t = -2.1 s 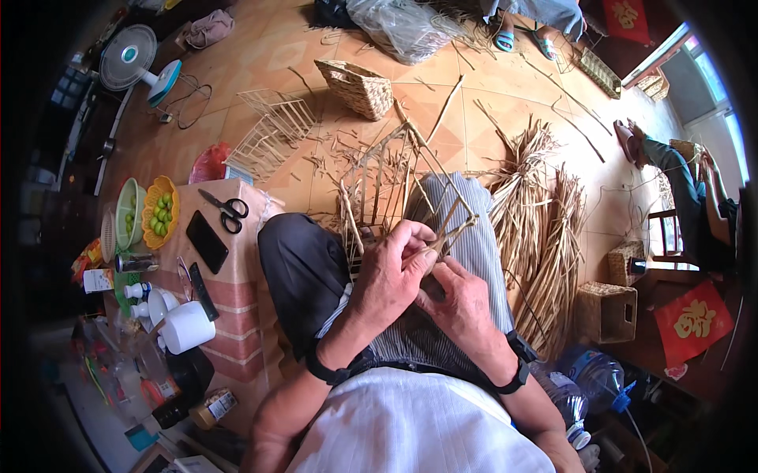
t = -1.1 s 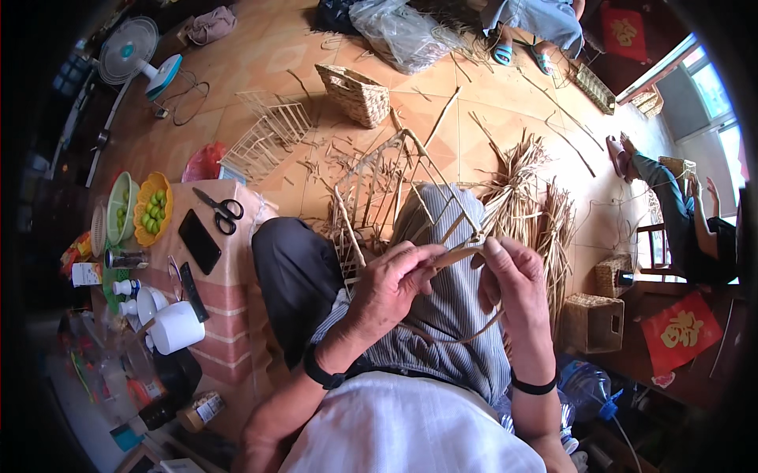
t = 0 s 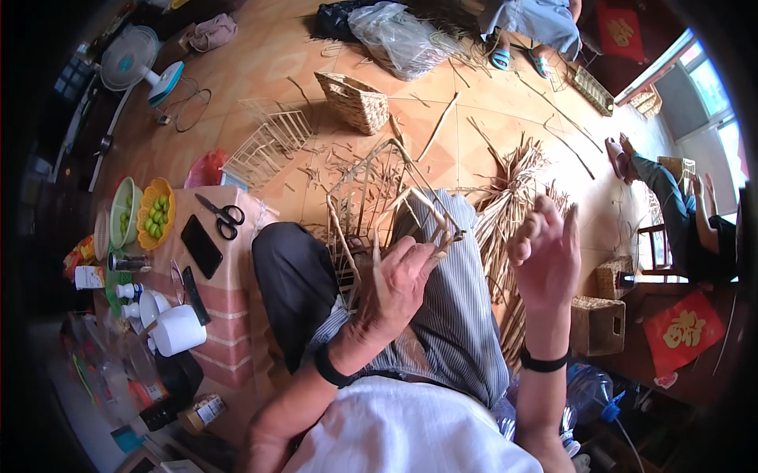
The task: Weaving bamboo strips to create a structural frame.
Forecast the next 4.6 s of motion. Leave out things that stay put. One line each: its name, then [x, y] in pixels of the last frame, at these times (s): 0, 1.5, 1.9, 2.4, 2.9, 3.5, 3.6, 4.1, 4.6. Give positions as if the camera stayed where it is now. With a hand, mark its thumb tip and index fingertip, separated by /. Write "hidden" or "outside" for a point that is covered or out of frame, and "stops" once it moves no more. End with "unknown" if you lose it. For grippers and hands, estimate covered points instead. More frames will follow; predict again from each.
long dried straw strip: [415, 201] [443, 241] [458, 249] [462, 253] [447, 278] [456, 267] [455, 267] [460, 282] [445, 264]
left hand: [432, 260]/[432, 252] [438, 269]/[429, 255] [446, 268]/[444, 254] [449, 263]/[447, 254] [445, 270]/[441, 248] [448, 271]/[446, 259] [443, 272]/[446, 261] [439, 266]/[438, 260] [454, 280]/[439, 255]
right hand: [569, 207]/[541, 210] [442, 208]/[458, 205] [462, 174]/[449, 180] [492, 256]/[499, 248] [433, 292]/[447, 273] [465, 275]/[468, 271] [458, 277]/[461, 270] [450, 286]/[453, 288] [436, 220]/[453, 216]

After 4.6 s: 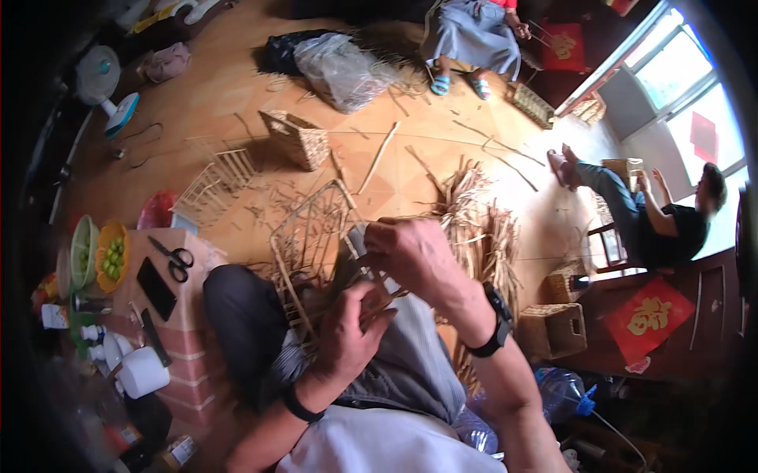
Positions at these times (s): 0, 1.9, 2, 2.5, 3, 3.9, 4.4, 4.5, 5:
straw-wrapped wire basket frame: [329, 258] [330, 263] [329, 274] [345, 274] [332, 276] [336, 280] [335, 282] [337, 282] [326, 279]
long dried straw strip: [381, 296] [382, 315] [385, 317] [426, 306] [385, 287] [381, 335] [388, 326] [384, 331] [361, 304]
short dried straw strip: [339, 168] [323, 235] [326, 240] [328, 237] [324, 244] stops
left hand: [392, 309]/[374, 288] [374, 289]/[370, 288] [376, 288]/[372, 289] [379, 315]/[373, 310] [371, 323]/[372, 313] [380, 323]/[373, 313] [373, 326]/[371, 317] [374, 330]/[372, 316] [363, 321]/[365, 309]
right hand: [368, 256]/[384, 250] [384, 327]/[377, 338] [389, 326]/[382, 343] [435, 288]/[414, 297] [433, 265]/[395, 287] [381, 339]/[380, 335] [393, 306]/[406, 307] [383, 296]/[395, 295] [392, 280]/[399, 266]

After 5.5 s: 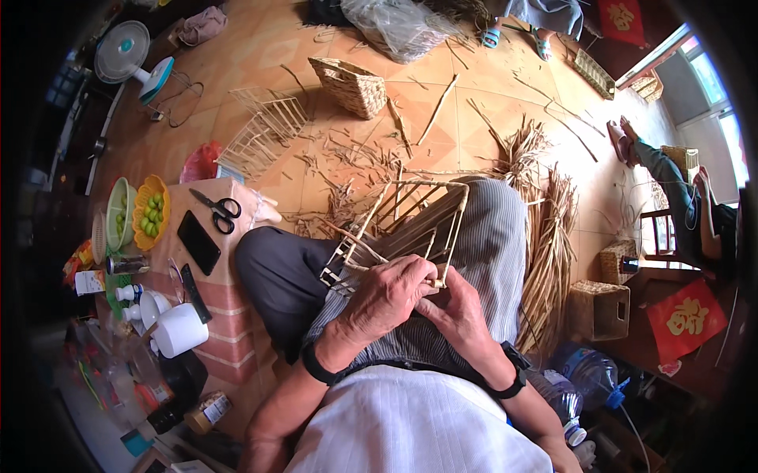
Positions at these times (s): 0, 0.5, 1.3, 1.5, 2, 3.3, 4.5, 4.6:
straw-wrapped wire basket frame: [403, 232] [401, 229] [405, 230] [407, 232] [381, 218] [403, 236] [395, 241] [394, 241]
long dried straw strip: [377, 255] [421, 279] [428, 283] [430, 284] [355, 260] [408, 315] [417, 295] [416, 296]
left hand: [428, 284]/[427, 275] [424, 282]/[423, 271] [436, 283]/[428, 271] [437, 285]/[428, 274] [418, 259]/[407, 250] [402, 301]/[393, 288] [420, 315]/[414, 305] [420, 319]/[413, 307]
right hand: [413, 302]/[424, 281] [408, 295]/[411, 274] [411, 293]/[408, 277] [422, 298]/[424, 282] [394, 285]/[408, 269] [410, 327]/[410, 340] [413, 272]/[411, 261] [413, 273]/[409, 263]

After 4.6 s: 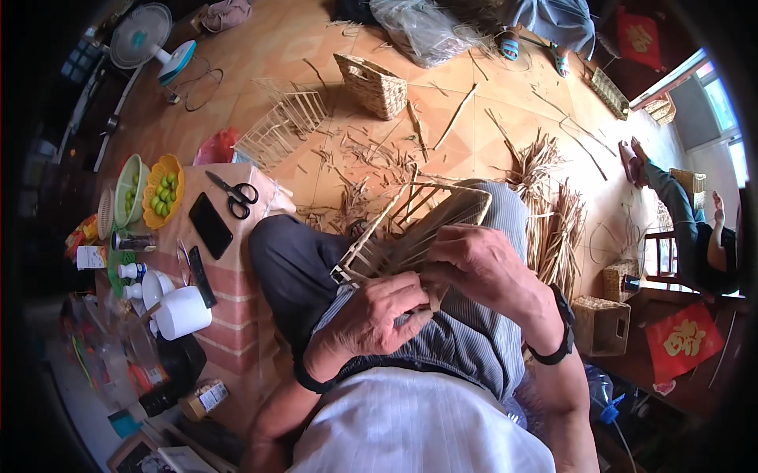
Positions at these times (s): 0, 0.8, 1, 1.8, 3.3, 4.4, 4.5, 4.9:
straw-wrapped wire basket frame: [412, 239] [413, 245] [415, 247] [410, 248] [407, 251] [404, 249] [402, 249] [410, 255]
long dried straw strip: [431, 293] [402, 258] [388, 268] [445, 320] [447, 321] [417, 303] [412, 298] [369, 289]
left hand: [433, 316]/[427, 305] [440, 322]/[434, 312] [443, 328]/[438, 305] [435, 335]/[432, 317] [426, 329]/[427, 315] [416, 339]/[432, 320] [416, 336]/[430, 320] [419, 334]/[425, 320]
right hand: [429, 271]/[426, 260] [459, 316]/[468, 298] [430, 337]/[437, 314] [459, 313]/[466, 303] [443, 331]/[447, 324] [405, 291]/[407, 272] [411, 275]/[417, 258] [445, 321]/[447, 314]

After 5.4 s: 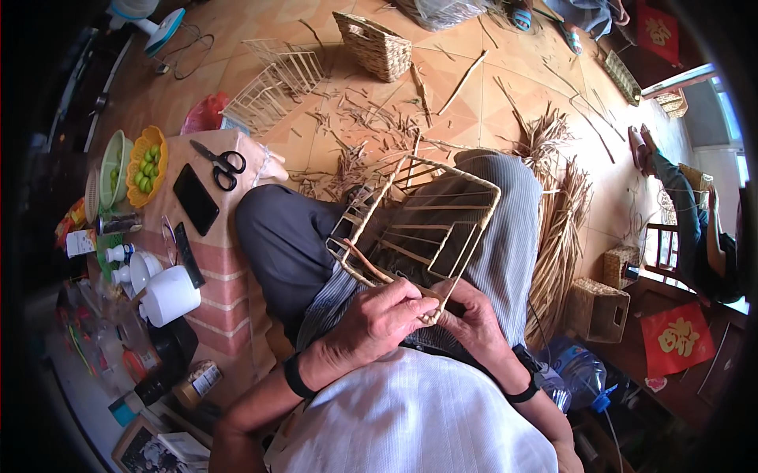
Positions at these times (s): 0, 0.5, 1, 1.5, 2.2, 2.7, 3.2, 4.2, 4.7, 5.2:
straw-wrapped wire basket frame: [417, 232] [414, 233] [414, 232] [412, 219] [396, 184] [363, 198] [383, 190] [387, 196] [384, 200] [367, 197]
long dried straw strip: [372, 267] [449, 310] [455, 304] hidden hidden hidden hidden hidden hidden hidden
short dried straw strip: [415, 151] [410, 152] [409, 152] [406, 148] [524, 186] [452, 24] [465, 50] [404, 35] [422, 26] [358, 69]
left hand: [424, 322]/[431, 304] [424, 326]/[425, 313] [405, 313]/[415, 296] [458, 287]/[479, 280] [453, 207]/[455, 195] [425, 110]/[406, 108] [440, 89]/[442, 99] [434, 94]/[442, 109] [437, 120]/[455, 115] [431, 101]/[420, 104]
right hand: [426, 319]/[428, 300] [441, 319]/[445, 309] [449, 309]/[454, 310] [455, 325]/[459, 313] [552, 214]/[575, 195] [450, 232]/[454, 212] [450, 227]/[451, 219] [455, 243]/[456, 235] [454, 251]/[458, 237] [485, 171]/[480, 172]

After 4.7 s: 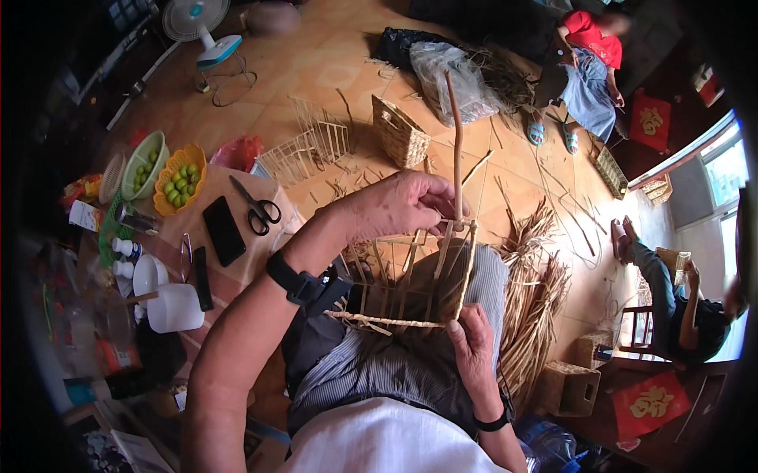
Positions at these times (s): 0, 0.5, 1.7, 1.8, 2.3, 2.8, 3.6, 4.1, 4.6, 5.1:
straw-wrapped wire basket frame: [400, 274] [394, 270] [425, 224] [421, 229] [436, 269] [413, 294] stops
short dried straw strip: [457, 148] [407, 172] [385, 230] [391, 225] [455, 324] [415, 381] [388, 259] [383, 330] [384, 332] [388, 304]
left hand: [455, 222]/[466, 219] [453, 207]/[444, 207] [410, 293]/[409, 278] [405, 292]/[405, 281] [398, 312]/[413, 302] [370, 326]/[376, 308] [371, 321]/[371, 307] [377, 316]/[384, 303] [377, 319]/[383, 298] [383, 321]/[383, 300]
right hand: [447, 323]/[451, 312] [480, 262]/[476, 262] [396, 320]/[424, 264] [394, 324]/[419, 267] [420, 320]/[430, 291] [397, 369]/[386, 346] [385, 287]/[394, 285] [380, 342]/[392, 319] [376, 349]/[381, 356] [398, 302]/[410, 299]

